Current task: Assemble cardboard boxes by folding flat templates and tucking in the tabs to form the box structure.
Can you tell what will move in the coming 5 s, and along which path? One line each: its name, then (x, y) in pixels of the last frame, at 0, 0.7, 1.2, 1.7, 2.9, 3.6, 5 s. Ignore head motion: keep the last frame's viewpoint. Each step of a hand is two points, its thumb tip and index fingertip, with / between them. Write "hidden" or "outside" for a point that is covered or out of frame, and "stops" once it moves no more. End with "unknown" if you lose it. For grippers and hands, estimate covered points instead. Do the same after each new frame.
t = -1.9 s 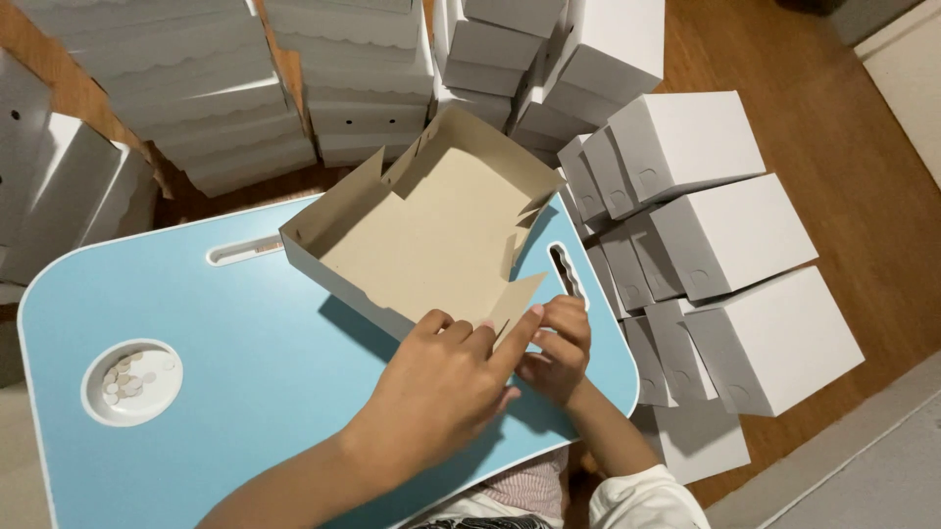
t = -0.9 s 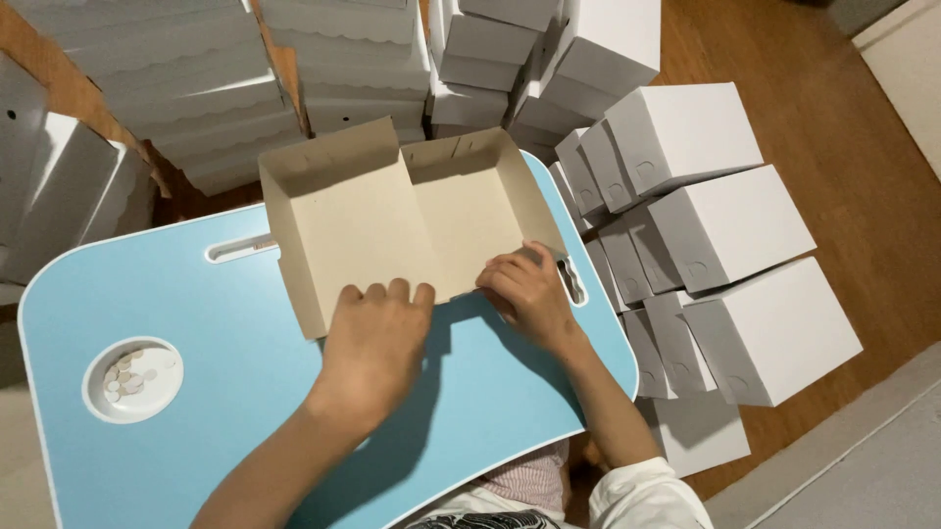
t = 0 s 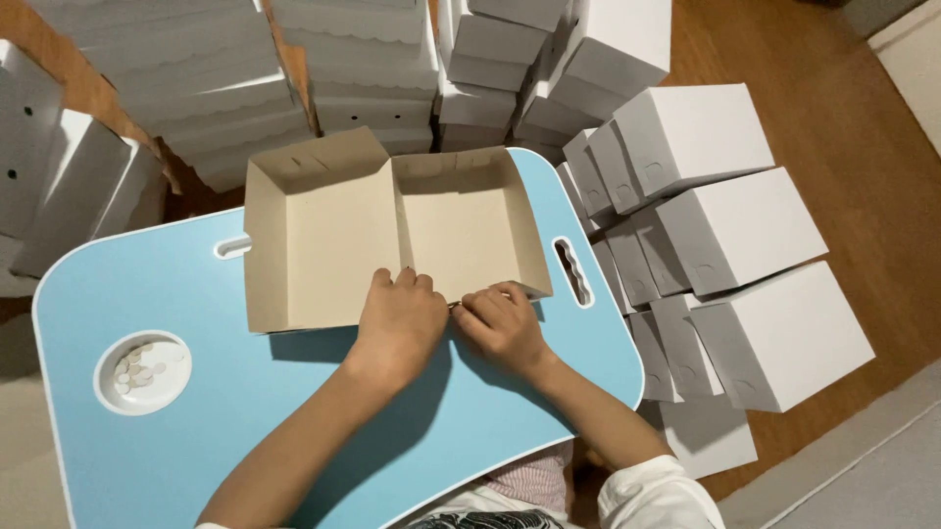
white cardboard box with brown interior: (397, 235) (410, 248) (401, 252) (382, 249) (402, 206) (392, 246) (373, 277)
left hand: (402, 330)/(421, 316) (438, 335)/(447, 327) (417, 370)/(443, 329) (425, 345)/(438, 315) (437, 302)/(450, 292) (426, 320)/(444, 308) (427, 344)/(445, 328)
right hand: (454, 313)/(456, 313) (454, 355)/(463, 363) (461, 328)/(473, 343) (479, 310)/(485, 315) (515, 287)/(514, 289) (448, 340)/(456, 342) (451, 325)/(467, 326)

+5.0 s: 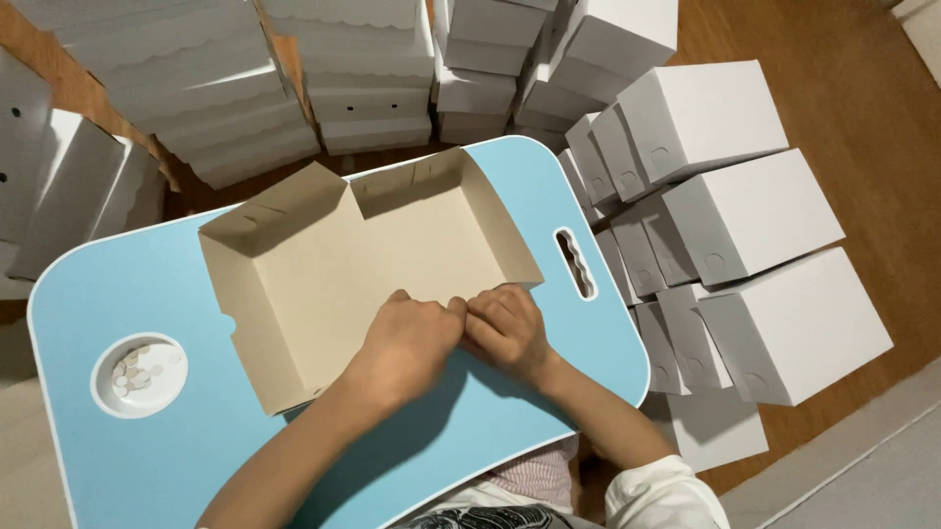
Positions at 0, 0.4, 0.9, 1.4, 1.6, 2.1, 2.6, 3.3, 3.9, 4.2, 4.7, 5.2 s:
white cardboard box with brown interior: (368, 272) (339, 266) (336, 269) (331, 277) (341, 284) (321, 293) (295, 311) (287, 307) (311, 277) (314, 279) (327, 274) (320, 281)
left hand: (425, 339)/(443, 322) (406, 336)/(429, 318) (448, 331)/(444, 275) (471, 355)/(456, 287) (483, 401)/(476, 300) (474, 355)/(466, 294) (448, 349)/(446, 311) (408, 324)/(436, 292) (424, 305)/(439, 290) (438, 297)/(446, 293) (452, 293)/(459, 292) (445, 317)/(448, 311)
right hand: (448, 320)/(465, 321) (493, 279)/(499, 283) (454, 302)/(470, 314) (463, 300)/(472, 311) (478, 300)/(483, 317) (475, 301)/(478, 307) (454, 306)/(459, 317) (448, 320)/(464, 326) (457, 298)/(462, 306) (465, 292)/(468, 302) (476, 290)/(483, 301) (465, 298)/(467, 299)

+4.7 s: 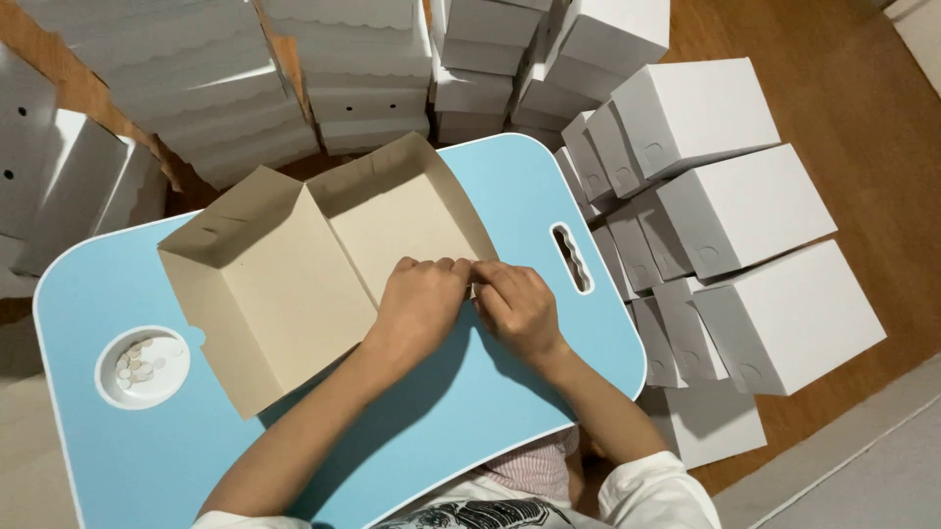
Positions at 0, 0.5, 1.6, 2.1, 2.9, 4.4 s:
white cardboard box with brown interior: (326, 267) (319, 275) (481, 260) (468, 243) (478, 227) (553, 320)
left hand: (449, 287)/(456, 286) (443, 311)/(446, 305) (412, 332)/(428, 340) (326, 172)/(316, 166) (401, 209)/(391, 130) (530, 436)/(540, 395)
right hand: (473, 283)/(480, 294) (463, 291)/(464, 293) (547, 237)/(565, 212) (555, 207)/(550, 186) (563, 208)/(561, 172) (634, 354)/(666, 327)

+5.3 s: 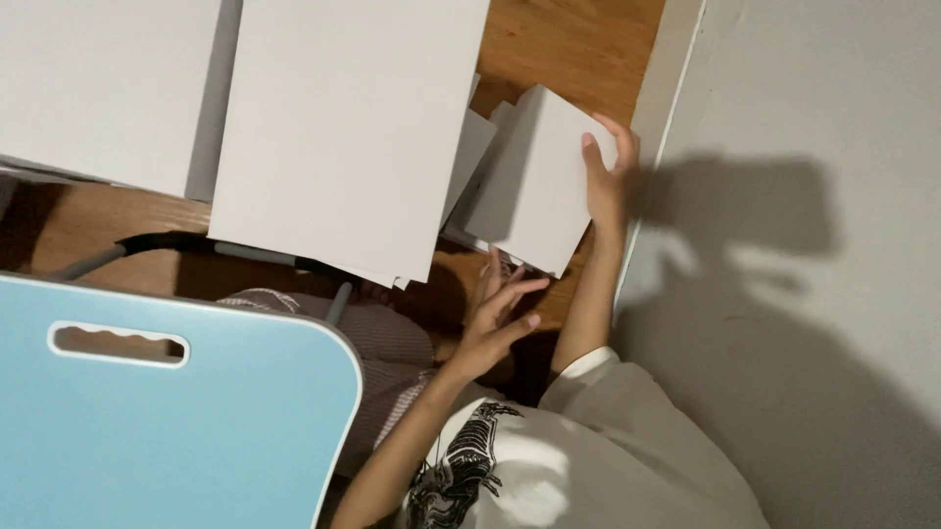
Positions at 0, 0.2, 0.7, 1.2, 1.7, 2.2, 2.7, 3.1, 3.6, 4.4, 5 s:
left hand: (537, 316)/(543, 281) (517, 330)/(521, 293) outside/(386, 508) outside outside outside outside outside outside outside outside
right hand: (589, 133)/(599, 113) (606, 137)/(644, 108) (390, 404)/(378, 381) outside outside outside (243, 519)/outside (229, 524)/outside (229, 519)/outside outside (246, 514)/outside

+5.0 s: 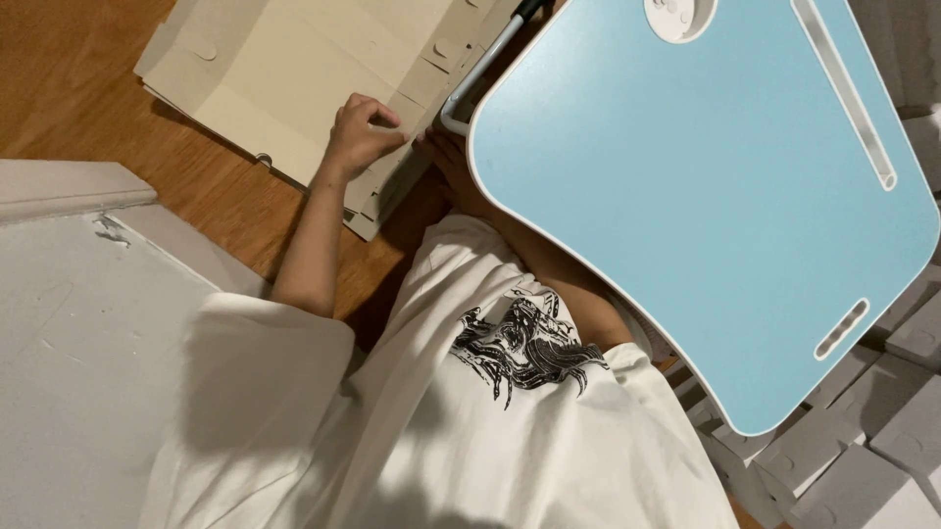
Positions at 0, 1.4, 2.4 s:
right hand: (440, 183)/(418, 137) (455, 154)/(411, 135) (425, 158)/(423, 119)

